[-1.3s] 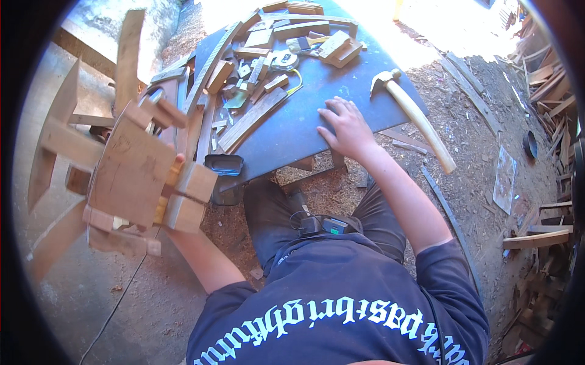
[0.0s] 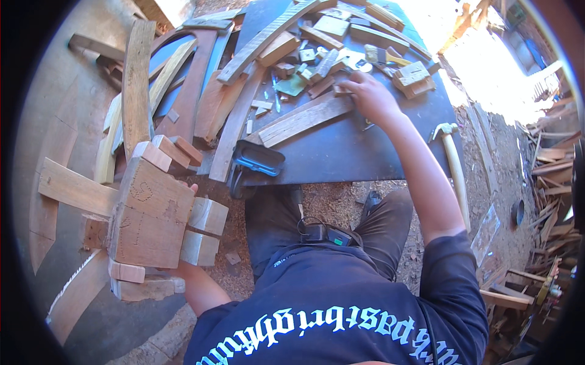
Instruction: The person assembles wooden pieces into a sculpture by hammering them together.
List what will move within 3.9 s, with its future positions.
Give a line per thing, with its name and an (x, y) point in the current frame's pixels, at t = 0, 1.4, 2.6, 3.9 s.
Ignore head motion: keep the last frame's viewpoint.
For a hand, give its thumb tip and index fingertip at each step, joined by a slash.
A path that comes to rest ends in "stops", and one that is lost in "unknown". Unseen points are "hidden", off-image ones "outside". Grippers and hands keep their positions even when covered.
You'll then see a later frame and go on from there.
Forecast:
large winged wooden sculpture: (151, 214) (162, 213) (197, 205) (161, 211)
small cross-shaped wooden assembly: (325, 68) (329, 72) (382, 126) (436, 113)
flat wooden plank: (306, 119) (313, 133) stops
left hand: (136, 244)/(150, 205) (141, 205)/(160, 176) (151, 193)/(167, 168) (154, 186)/(178, 159)
right hand: (354, 93)/(341, 86) (345, 80)/(341, 75) (382, 109)/(377, 106) (455, 119)/(455, 119)

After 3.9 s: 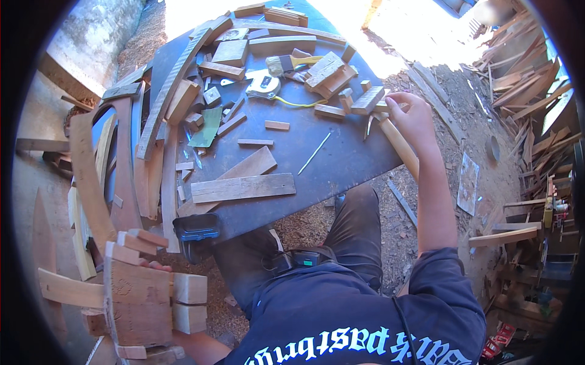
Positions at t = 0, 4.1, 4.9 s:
small rectangular wood block: (329, 111) (264, 304) (323, 120)
right hand: (388, 99)/(389, 98) (281, 276)/(281, 278) (329, 101)/(325, 88)

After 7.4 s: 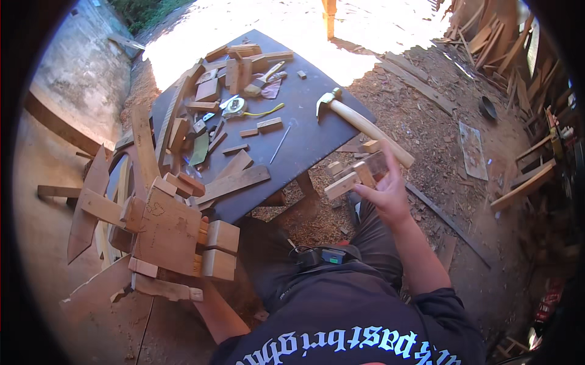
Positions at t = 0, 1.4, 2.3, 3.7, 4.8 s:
large winged wooden sculpture: (167, 233) (178, 157) (183, 145) (189, 138) (189, 138)
small cross-shaped wooden assembly: (358, 172) (296, 143) (296, 143) (298, 146) (325, 159)
small rectangular wood block: (270, 124) (256, 112) (344, 120) (311, 133) (354, 156)
left hand: (165, 266)/(173, 224) (168, 193)/(166, 183) (179, 182)/(176, 171) (282, 161)/(290, 134) (302, 199)/(305, 158)
right hand: (356, 186)/(382, 139) (263, 116)/(255, 108) (348, 117)/(337, 110) (319, 140)/(309, 129) (354, 170)/(360, 124)

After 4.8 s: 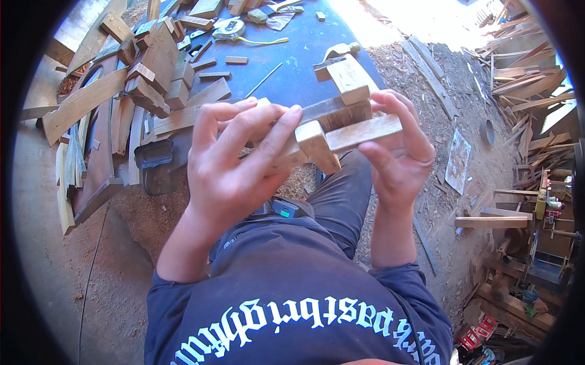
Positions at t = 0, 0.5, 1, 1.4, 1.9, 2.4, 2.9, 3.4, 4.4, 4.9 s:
small cross-shaped wooden assembly: (322, 123) (337, 153) (338, 148) (339, 147) (340, 144) (337, 143) (343, 150) (347, 163) (329, 141) (307, 134)
small rectangular wood block: (363, 133) (383, 182) (380, 178) (383, 177) (385, 176) (386, 175) (388, 181) (390, 191) (372, 153) (339, 108)
left hand: (275, 161)/(296, 113) (286, 159)/(310, 145) (286, 158)/(309, 143) (285, 161)/(309, 139) (292, 160)/(311, 133) (286, 182)/(306, 124) (298, 175)/(311, 140) (288, 177)/(313, 160) (284, 170)/(310, 133) (295, 166)/(296, 118)
right hand: (354, 149)/(382, 96) (367, 208)/(407, 166) (380, 205)/(410, 167) (392, 201)/(407, 170) (397, 204)/(407, 169) (404, 194)/(408, 162) (402, 204)/(413, 170) (389, 215)/(409, 179) (353, 168)/(369, 113) (324, 117)/(326, 100)

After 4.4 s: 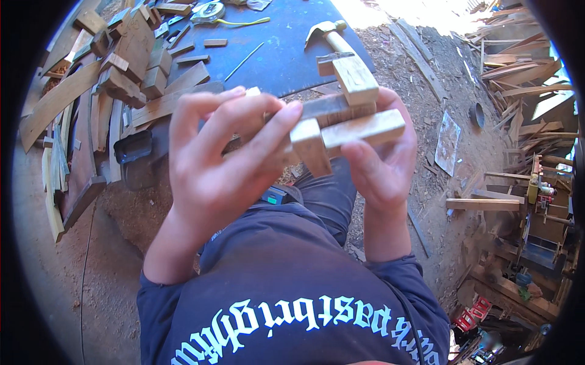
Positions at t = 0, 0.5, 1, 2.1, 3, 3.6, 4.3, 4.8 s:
small cross-shaped wooden assembly: (315, 119) (292, 114) (255, 83) (281, 73) (282, 74) (324, 125) (314, 135) (268, 102)
small rectangular wood block: (363, 130) (325, 85) (281, 86) (297, 69) (293, 73) (328, 149) (332, 150) (287, 87)
claw hammer with wooden handle: (336, 42) (336, 42) (336, 42) (346, 102) (330, 118) (440, 126) (397, 120) (351, 144)
left hand: (267, 153)/(293, 111) (279, 148)/(279, 98) (278, 114)/(264, 87) (285, 77)/(280, 72) (283, 81)/(278, 73) (303, 158)/(309, 116) (310, 169)/(308, 130) (284, 112)/(274, 94)
right hand: (342, 148)/(359, 88) (309, 94)/(311, 77) (313, 73)/(328, 51) (329, 125)/(336, 110) (316, 138)/(328, 120) (345, 165)/(386, 119) (323, 167)/(350, 132) (324, 166)/(333, 153)

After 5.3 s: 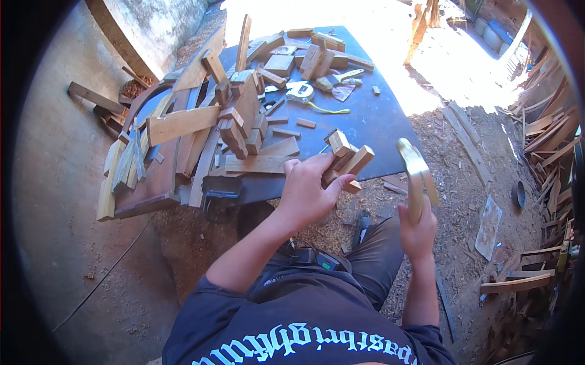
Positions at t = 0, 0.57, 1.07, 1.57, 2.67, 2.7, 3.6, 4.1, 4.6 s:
small cross-shaped wooden assembly: (341, 164) (339, 170) (336, 186) (341, 221) (343, 227) (343, 227) (347, 220) (357, 202) (335, 189)
small rectangular wood block: (357, 162) (353, 157) (302, 210) (364, 208) (365, 218) (365, 218) (368, 212) (376, 182) (349, 186)
claw hammer with wooden handle: (417, 190) (385, 140) (390, 150) stops
left hand: (351, 180)/(341, 164) (347, 171)/(344, 160) (323, 156)/(358, 178) (350, 198)/(358, 214) (338, 224)/(355, 199) (338, 224)/(355, 199) (332, 251)/(357, 198) (349, 244)/(351, 184) (338, 210)/(334, 188)
right hand: (400, 207)/(408, 197) (389, 154)/(394, 141) (370, 185)/(375, 159) (366, 227)/(359, 203) (362, 227)/(356, 209) (362, 226)/(355, 209) (367, 220)/(358, 206) (368, 199)/(372, 168) (343, 204)/(348, 173)

